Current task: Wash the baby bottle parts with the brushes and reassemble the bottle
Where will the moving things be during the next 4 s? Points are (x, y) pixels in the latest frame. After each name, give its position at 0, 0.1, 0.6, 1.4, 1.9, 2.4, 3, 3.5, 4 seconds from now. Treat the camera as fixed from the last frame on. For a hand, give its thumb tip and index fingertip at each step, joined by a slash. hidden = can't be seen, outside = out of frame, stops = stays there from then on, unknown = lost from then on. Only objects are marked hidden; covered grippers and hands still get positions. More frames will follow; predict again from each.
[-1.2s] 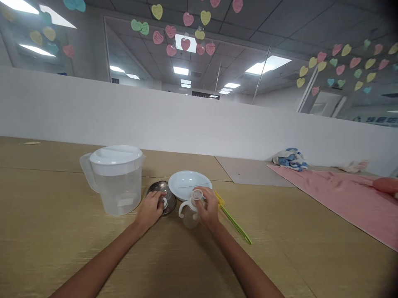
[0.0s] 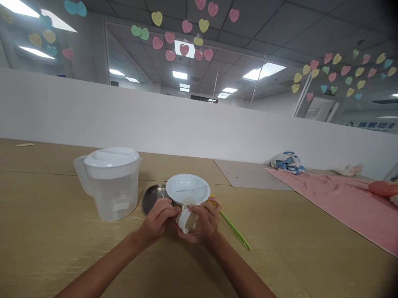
white bottle collar ring: (185, 219) (186, 220) (189, 222) (190, 206) (188, 206) (187, 205) stops
translucent bottle nipple: (192, 220) (191, 221) (193, 222) (188, 199) (190, 200) (189, 199) stops
left hand: (174, 216)/(179, 215) (174, 217)/(179, 216) (175, 215)/(179, 208) (178, 211)/(180, 203) (183, 221)/(185, 204) (181, 223)/(185, 204) stops
right hand: (180, 223)/(187, 211) (180, 224)/(187, 212) (184, 221)/(191, 210) (185, 205)/(187, 199) (189, 208)/(186, 200) (190, 209)/(189, 198) (189, 208)/(188, 197) (189, 206)/(187, 196) (188, 207)/(187, 193)

